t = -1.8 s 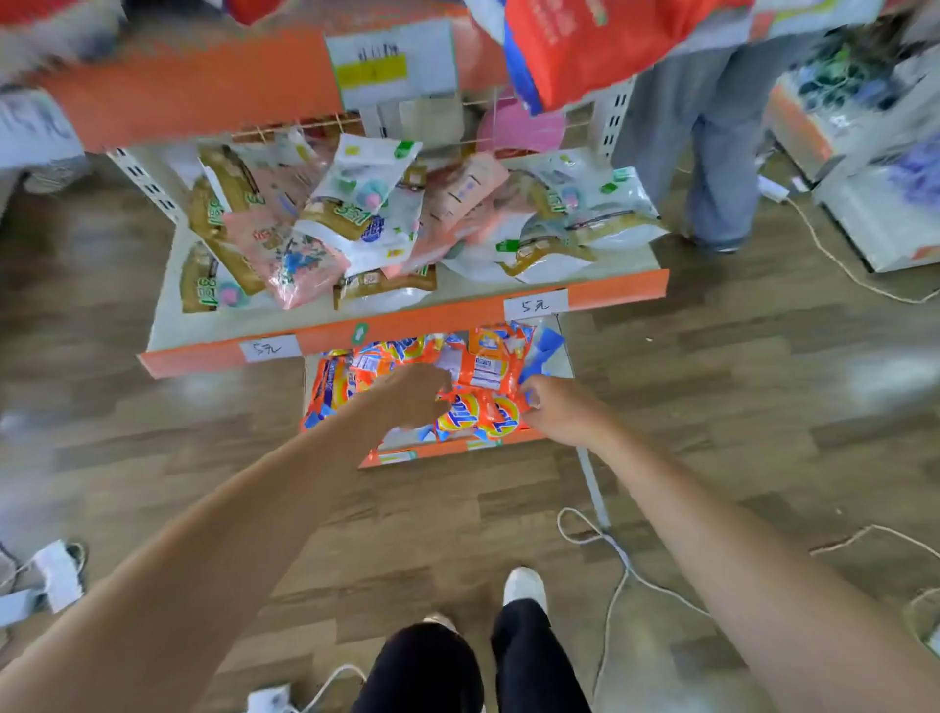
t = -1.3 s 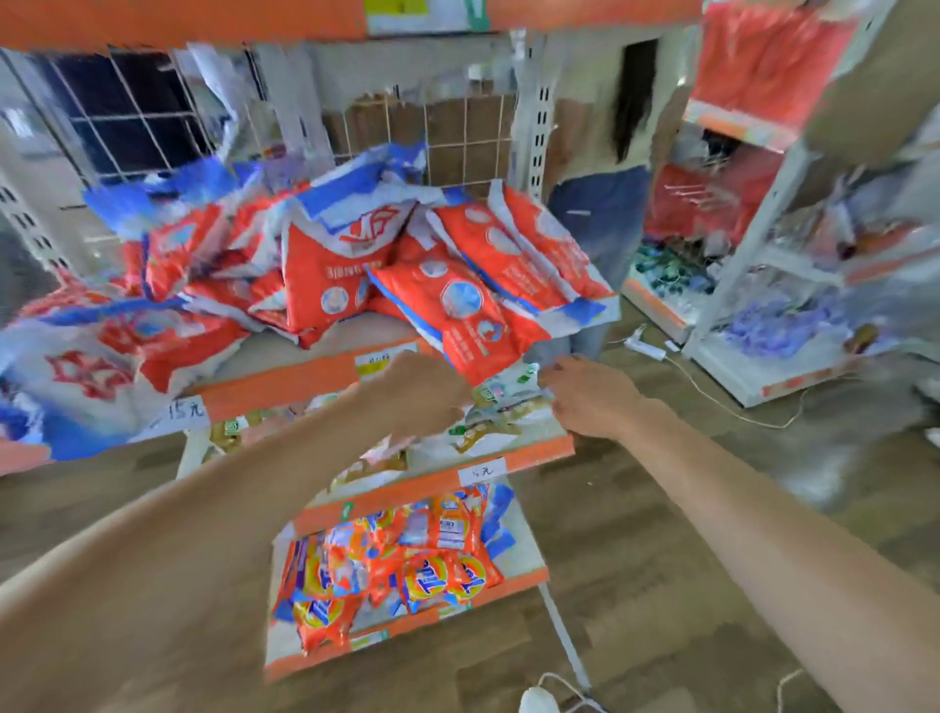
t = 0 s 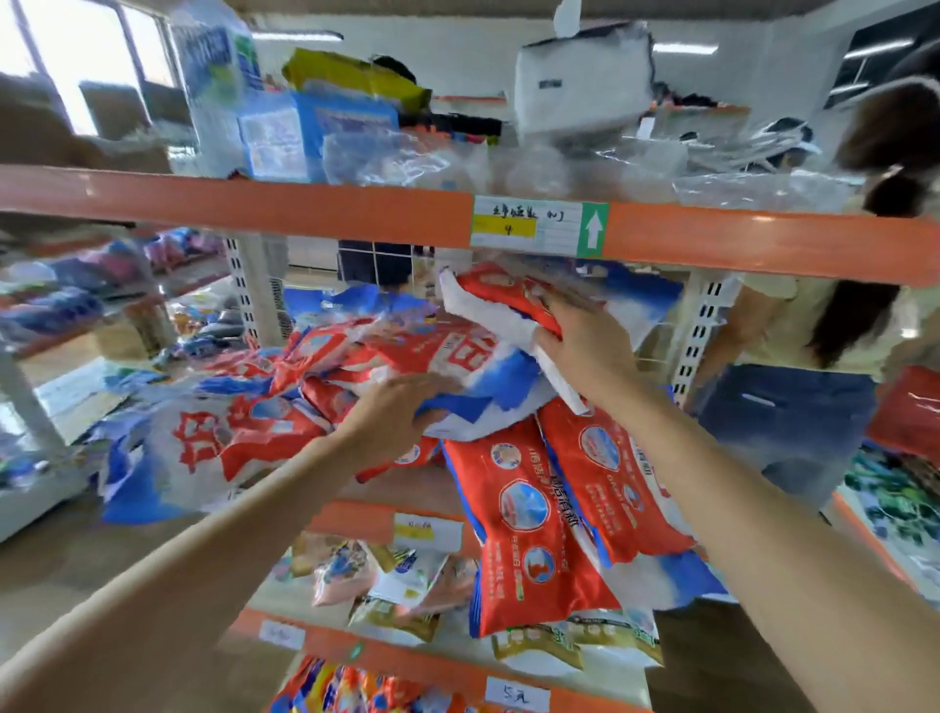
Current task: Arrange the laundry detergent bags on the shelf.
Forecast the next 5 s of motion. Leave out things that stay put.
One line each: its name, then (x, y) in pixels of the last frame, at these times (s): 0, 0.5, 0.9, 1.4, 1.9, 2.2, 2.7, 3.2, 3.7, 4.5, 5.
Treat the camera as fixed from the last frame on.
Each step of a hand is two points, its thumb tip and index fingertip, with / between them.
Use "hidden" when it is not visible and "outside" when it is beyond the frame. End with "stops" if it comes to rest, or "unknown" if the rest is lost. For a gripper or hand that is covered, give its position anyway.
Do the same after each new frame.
red, white and blue detergent bag: (529, 301) (422, 326) (408, 403) stops
red, white and blue detergent bag: (617, 478) (617, 478) (619, 459) (547, 334) (418, 330) (405, 364) stops
red, white and blue detergent bag: (521, 529) (521, 529) (521, 529) (521, 529) (521, 529) (521, 518) (616, 424) (464, 326) (450, 314) (377, 301) (377, 301)
red, white and blue detergent bag: hidden hidden hidden hidden hidden hidden (522, 484) (522, 484) (522, 484) (578, 461) (570, 467)
left hand: (439, 405)/(452, 379) (424, 382)/(422, 338) (444, 391)/(485, 333) (380, 435)/(420, 370) (418, 431)/(450, 342) (385, 393)/(425, 316) (403, 426)/(416, 343) (415, 360)/(388, 298) (393, 287)/(376, 278) (572, 480)/(562, 472) (663, 482)/(623, 394)
right hand: (541, 319)/(539, 291) (476, 381)/(494, 338) (572, 505)/(615, 458) (576, 349)/(577, 343) (497, 380)/(522, 344) (495, 516)/(548, 474) (637, 403)/(653, 375) (446, 321)/(444, 296) (510, 369)/(532, 302) (631, 448)/(622, 436) (653, 434)/(661, 419)

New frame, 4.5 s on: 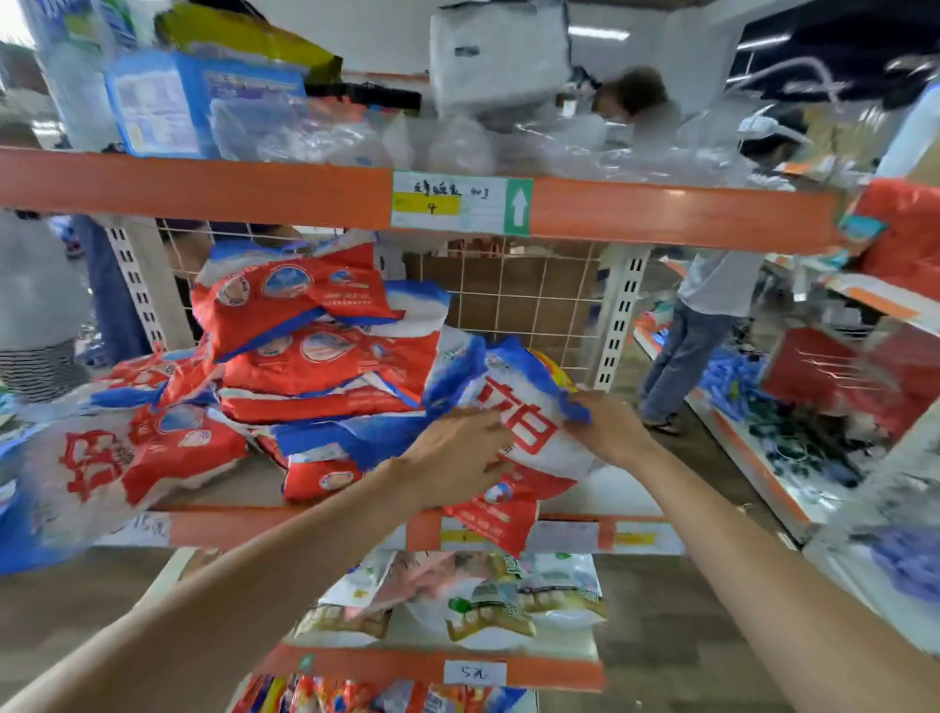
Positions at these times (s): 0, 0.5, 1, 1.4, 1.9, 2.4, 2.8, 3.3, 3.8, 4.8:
red, white and blue detergent bag: (514, 441) (507, 447) (483, 458) (503, 475) (490, 499) (490, 499) (490, 499) (490, 499) (490, 499) hidden
orange Tide detergent bag: hidden (574, 388) (538, 400) (609, 399) (629, 422) (462, 427) (485, 440) (528, 480) (540, 650) outside
orange Tide detergent bags: hidden hidden hidden hidden (575, 432) (548, 401) (550, 399) (653, 449) outside outside
left hand: (509, 460)/(500, 453) (594, 452)/(553, 371) (476, 404)/(480, 400) (570, 424)/(562, 373) (586, 389)/(607, 387) (447, 351)/(459, 356) (453, 369)/(479, 368) (495, 409)/(537, 401) (493, 616)/(529, 599) outside
right hand: (564, 422)/(555, 411) (582, 407)/(589, 392) (576, 414)/(587, 432) (650, 367)/(651, 376) (709, 372)/(699, 405) (566, 413)/(574, 425) (541, 422)/(556, 419) (659, 434)/(674, 451) (624, 700)/outside outside

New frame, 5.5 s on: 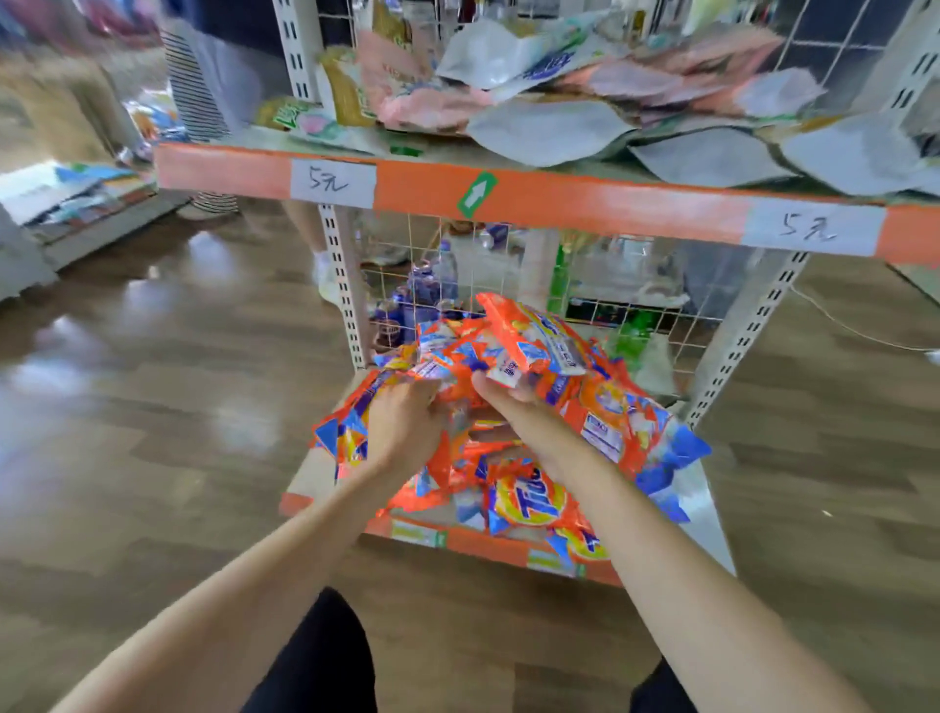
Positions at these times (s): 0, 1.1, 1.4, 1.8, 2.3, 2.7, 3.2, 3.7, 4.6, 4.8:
orange Tide detergent bag: (433, 448) (489, 438) stops
orange Tide detergent bags: (529, 341) (483, 339) (500, 410) (506, 334) (517, 370) stops
bunch of red, white and blue detergent bags: (668, 463) (668, 463) (668, 463) (668, 463) (668, 463) (668, 463) (668, 463) (661, 470) (733, 495) (742, 495)
left hand: (445, 401)/(438, 405) (412, 414)/(426, 429) (467, 443)/(459, 455) (448, 336)/(441, 340) (455, 434)/(461, 424) (507, 483)/(513, 470) (590, 510)/(584, 501) (617, 511)/(627, 481) (735, 549)/(694, 472) (733, 497)/(716, 452)
right hand: (470, 383)/(466, 410) (536, 320)/(531, 310) (528, 366)/(521, 363) (577, 354)/(573, 349) (591, 453)/(587, 436) (632, 523)/(621, 505) (659, 499)/(681, 494) (651, 449)/(658, 453) (739, 472)/(765, 492) (748, 457)/(770, 476)

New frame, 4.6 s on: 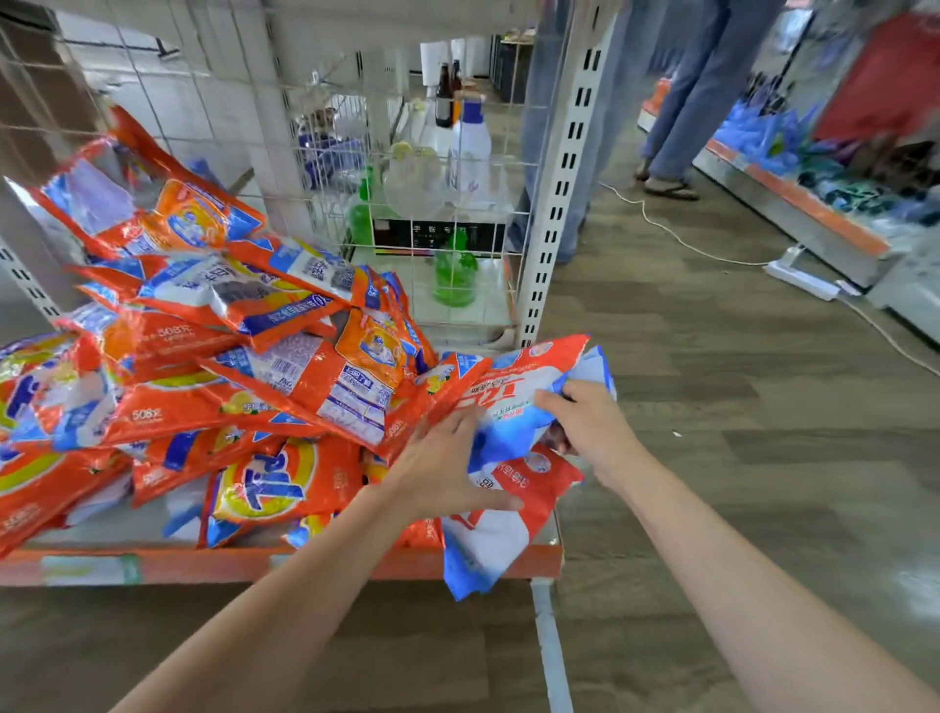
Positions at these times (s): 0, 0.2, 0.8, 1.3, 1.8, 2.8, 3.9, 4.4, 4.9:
bunch of red, white and blue detergent bags: (521, 426) (524, 414) (590, 401) (534, 471) (502, 512) (505, 461) hidden hidden hidden
left hand: (524, 500)/(487, 405) (523, 429)/(505, 373) (501, 355)/(509, 338) (492, 377)/(480, 385) (443, 495)/(477, 481) (474, 518)/(492, 505) unknown
right hand: (534, 395)/(559, 414) (537, 371)/(556, 390) (581, 456)/(578, 469) (529, 569)/(527, 560) (636, 474)/(558, 478) (503, 476)/(522, 485) outside unknown

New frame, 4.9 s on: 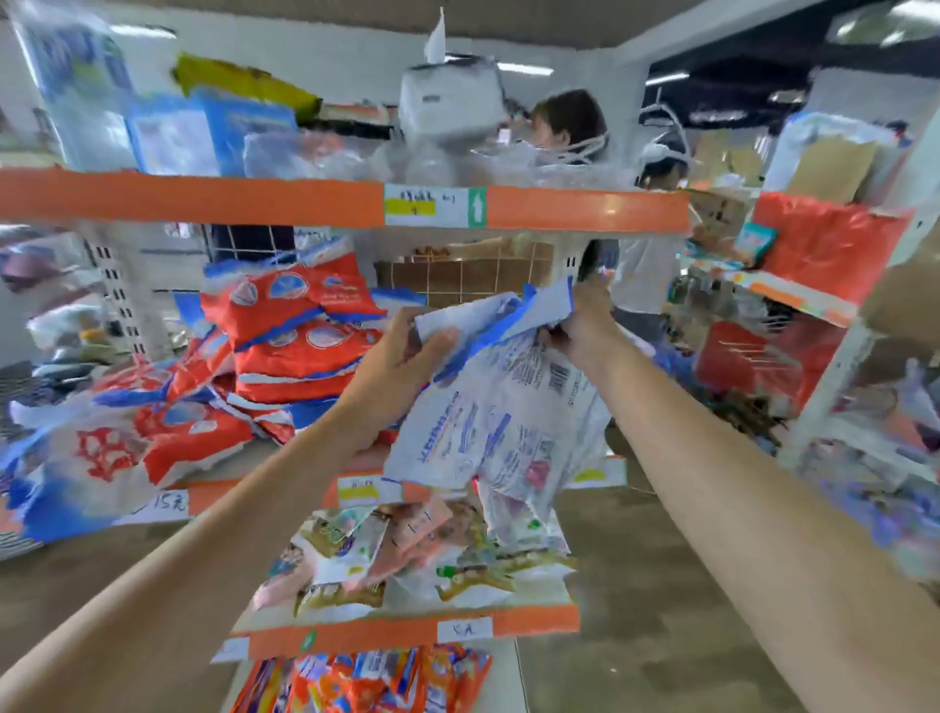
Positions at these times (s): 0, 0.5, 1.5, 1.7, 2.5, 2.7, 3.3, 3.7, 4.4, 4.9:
bunch of red, white and blue detergent bags: (499, 404) (501, 408) (486, 360) (482, 363) (488, 337) (477, 352) (499, 375) stops
large white, red and blue detergent bag: (117, 456) (117, 456) (117, 456) (117, 456) (117, 456) (117, 456) (117, 456) (110, 445) (83, 437) (103, 397)
left hand: (461, 329)/(447, 323) (438, 370)/(418, 291) (439, 342)/(425, 310) (440, 375)/(426, 341) (380, 413)/(389, 359) (385, 431)/(394, 352) (278, 436)/(305, 369) (179, 477)/(161, 410) (119, 461)/(146, 425) (72, 382)/(98, 364)
right hand: (554, 297)/(557, 296) (495, 317)/(488, 333) (540, 407)/(521, 347) (517, 390)/(505, 346) (504, 337)/(526, 325) (491, 373)/(505, 343) (391, 401)/(390, 348) (302, 427)/(313, 346) (353, 343)/(373, 312) (274, 405)/(350, 330)

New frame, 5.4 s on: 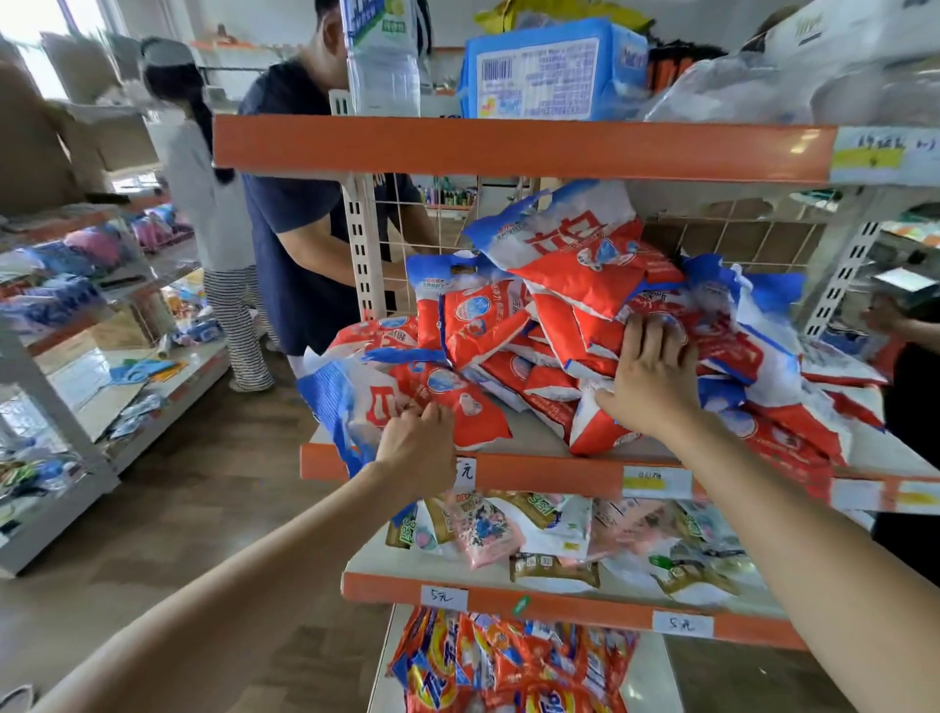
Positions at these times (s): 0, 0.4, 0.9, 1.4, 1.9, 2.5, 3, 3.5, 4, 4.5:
left hand: (446, 445)/(441, 410) (456, 542)/(461, 471) (535, 695)/(520, 674) (505, 712)/(504, 689) (493, 671)/(487, 655) (513, 671)/(507, 648) (534, 670)/(532, 656) (569, 701)/(581, 694) (524, 694)/(527, 682) outside
right hand: (589, 389)/(639, 315) (618, 506)/(608, 465) (618, 683)/(593, 662) outside/(540, 702) (548, 653)/(546, 644) (567, 661)/(566, 640) (584, 674)/(586, 638) (616, 685)/(611, 668) (569, 710)/outside outside

